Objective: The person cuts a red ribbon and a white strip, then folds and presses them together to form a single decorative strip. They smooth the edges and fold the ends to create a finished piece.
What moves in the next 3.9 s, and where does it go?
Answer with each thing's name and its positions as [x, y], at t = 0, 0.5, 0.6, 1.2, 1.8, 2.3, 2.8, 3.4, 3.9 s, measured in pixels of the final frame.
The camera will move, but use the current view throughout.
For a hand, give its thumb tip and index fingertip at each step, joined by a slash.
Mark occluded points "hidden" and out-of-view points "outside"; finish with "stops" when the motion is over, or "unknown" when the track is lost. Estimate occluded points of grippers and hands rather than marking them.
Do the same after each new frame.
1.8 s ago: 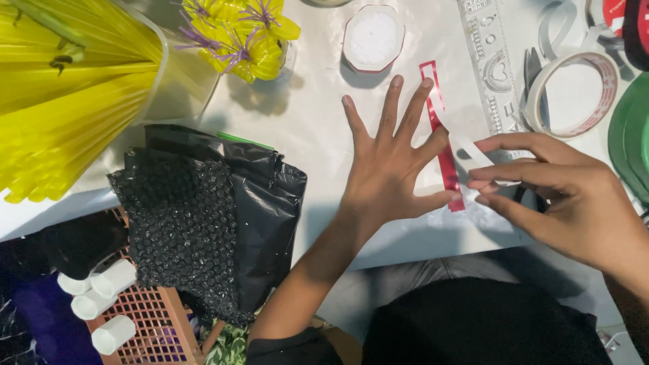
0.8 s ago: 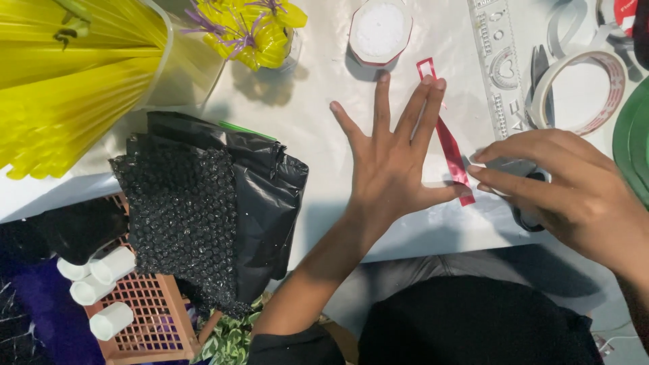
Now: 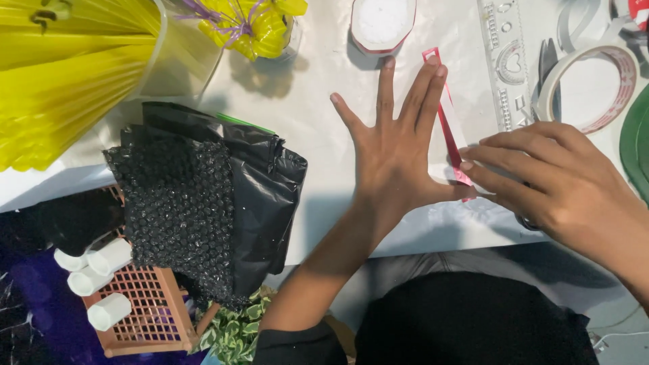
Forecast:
left hand: [485, 196]/[439, 70] [478, 195]/[438, 70] [478, 195]/[438, 69] [475, 193]/[437, 69] [474, 187]/[439, 70] [476, 188]/[438, 68] [466, 179]/[439, 65] stops
right hand: [483, 187]/[469, 166] [505, 176]/[489, 155] [489, 190]/[477, 167] [473, 191]/[458, 158] [470, 192]/[472, 185] [466, 196]/[463, 179] [457, 190]/[457, 181] [455, 193]/[465, 183] [457, 189]/[469, 184]

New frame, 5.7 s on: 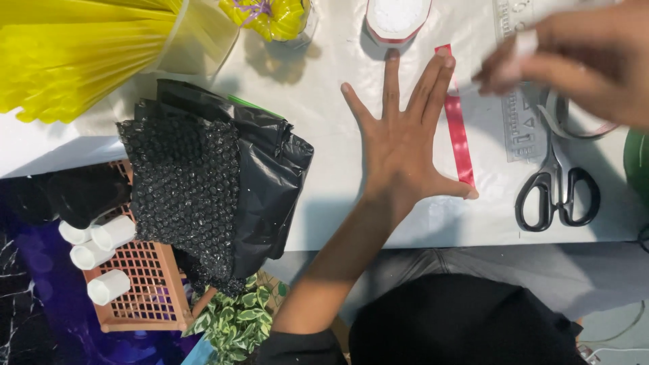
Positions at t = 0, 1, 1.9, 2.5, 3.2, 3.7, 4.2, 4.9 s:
red ribbon: [456, 124] [463, 117] [466, 120] [464, 113] [468, 116] [468, 117] [466, 116] [460, 109]
white tape strip: [492, 81] [489, 118] [468, 105] [465, 109] [501, 88] [485, 66] [503, 81] [458, 86]
left hand: [477, 193]/[446, 64] [455, 112]/[444, 56] [461, 118]/[442, 48] [460, 123]/[442, 49] [479, 112]/[443, 48] [484, 119]/[440, 50] [484, 121]/[441, 47] [469, 124]/[442, 45]
right hand: [503, 100]/[483, 90] [518, 157]/[496, 141] [489, 170]/[485, 149] [490, 187]/[458, 140] [497, 101]/[470, 73] [476, 68]/[465, 49] [471, 73]/[461, 44] [490, 120]/[460, 114]

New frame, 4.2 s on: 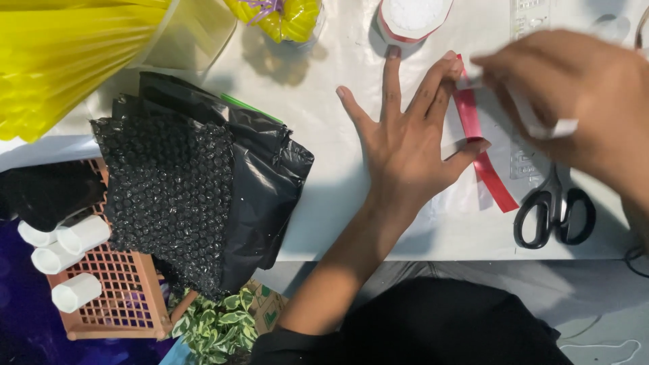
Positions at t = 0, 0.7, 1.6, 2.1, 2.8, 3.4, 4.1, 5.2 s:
white tape strip: [517, 103] [465, 102] [534, 60] [503, 79] [469, 101] [469, 108] [471, 118] [470, 108]
left hand: [491, 140]/[453, 62] [473, 140]/[453, 59] [494, 150]/[456, 63] [493, 152]/[453, 65] [485, 154]/[457, 55] [477, 153]/[459, 54] [473, 146]/[459, 55] [468, 103]/[443, 34]
right hand: [484, 92]/[477, 62] [495, 139]/[467, 132] [502, 62]/[499, 49] unknown

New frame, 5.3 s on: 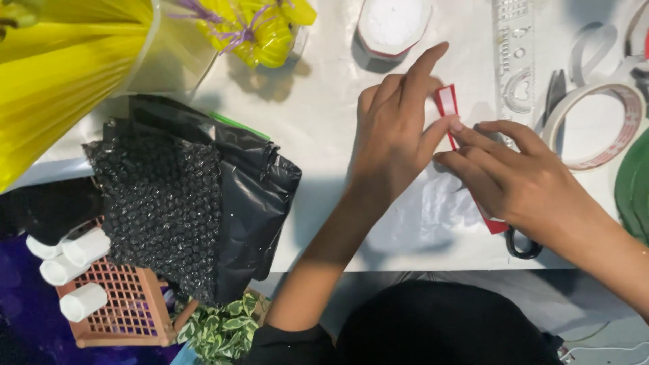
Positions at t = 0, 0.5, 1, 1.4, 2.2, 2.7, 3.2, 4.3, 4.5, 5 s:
red ribbon: [456, 146] [452, 151] [451, 149] [451, 147] [460, 179] [462, 175] [459, 164] [461, 157] stops
white tape strip: [453, 124] [450, 124] [446, 123] [448, 127] [472, 175] [473, 173] [468, 167] [463, 160] stops
left hand: [454, 120]/[441, 52] [431, 118]/[439, 118] [427, 98]/[442, 93] [429, 97]/[444, 86] [446, 133]/[453, 135] [476, 190]/[456, 136] [494, 198]/[455, 121] [500, 221]/[456, 116] [497, 221]/[457, 116] [493, 221]/[457, 114]
right hand: [471, 157]/[448, 153] [478, 155]/[442, 157] [462, 159]/[443, 161] [460, 164]/[446, 164] [479, 156]/[471, 143] [486, 159]/[476, 140] [481, 161]/[476, 152] [483, 176]/[477, 162] [484, 178]/[479, 165] [473, 188]/[480, 177]

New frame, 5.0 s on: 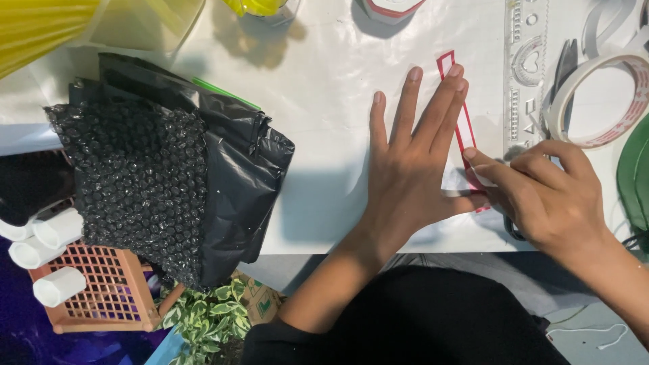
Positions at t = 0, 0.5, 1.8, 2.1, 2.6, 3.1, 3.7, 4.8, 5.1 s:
red ribbon: [464, 132] [466, 132] [465, 133] [466, 135] [465, 134] [466, 136] [465, 135] [469, 145] [465, 142]
white tape strip: [465, 132] [467, 134] [466, 134] [467, 135] [466, 135] [467, 136] [466, 135] [470, 145] [466, 142]
left hand: [491, 202]/[462, 85] [491, 191]/[463, 83] [497, 188]/[462, 82] [498, 200]/[462, 81] [494, 208]/[461, 85] [503, 218]/[462, 82] [500, 219]/[460, 83] [487, 227]/[464, 85] [483, 220]/[463, 85]
right hand: [474, 167]/[483, 154] [477, 171]/[489, 170] [488, 202]/[493, 186] [498, 206]/[490, 185] [493, 200]/[486, 183] [490, 204]/[493, 193] [487, 216]/[492, 198] [502, 248]/[507, 231] [473, 227]/[485, 199]

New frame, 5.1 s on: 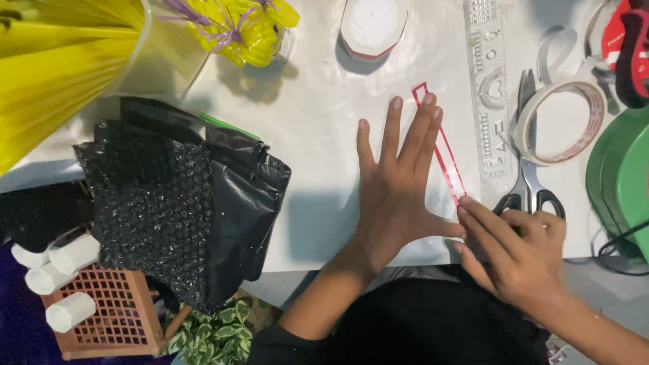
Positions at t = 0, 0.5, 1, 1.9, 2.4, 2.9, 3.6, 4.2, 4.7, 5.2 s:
red ribbon: [445, 161] [443, 160] [442, 156] [451, 181] [455, 184] [414, 172] [416, 174] [415, 178] [407, 178] [433, 178]
white tape strip: [446, 161] [444, 160] [444, 156] [455, 182] [458, 184] [416, 166] [421, 176] [416, 179] [407, 178] [434, 178]
left hand: [469, 232]/[437, 112] [486, 217]/[432, 104] [474, 174]/[430, 94] [453, 127]/[436, 75] [443, 135]/[433, 85] [434, 108]/[435, 104] [444, 103]/[440, 105] [443, 108]/[444, 113] [443, 106]/[445, 112] [448, 109]/[443, 111]
right hand: [459, 239]/[467, 213] [452, 252]/[466, 226] [448, 258]/[463, 222] [465, 131]/[473, 98] [438, 127]/[437, 122] [458, 104]/[447, 102] [456, 99]/[449, 101] [454, 102]/[457, 105] [463, 97]/[459, 101] [461, 98]/[455, 97]

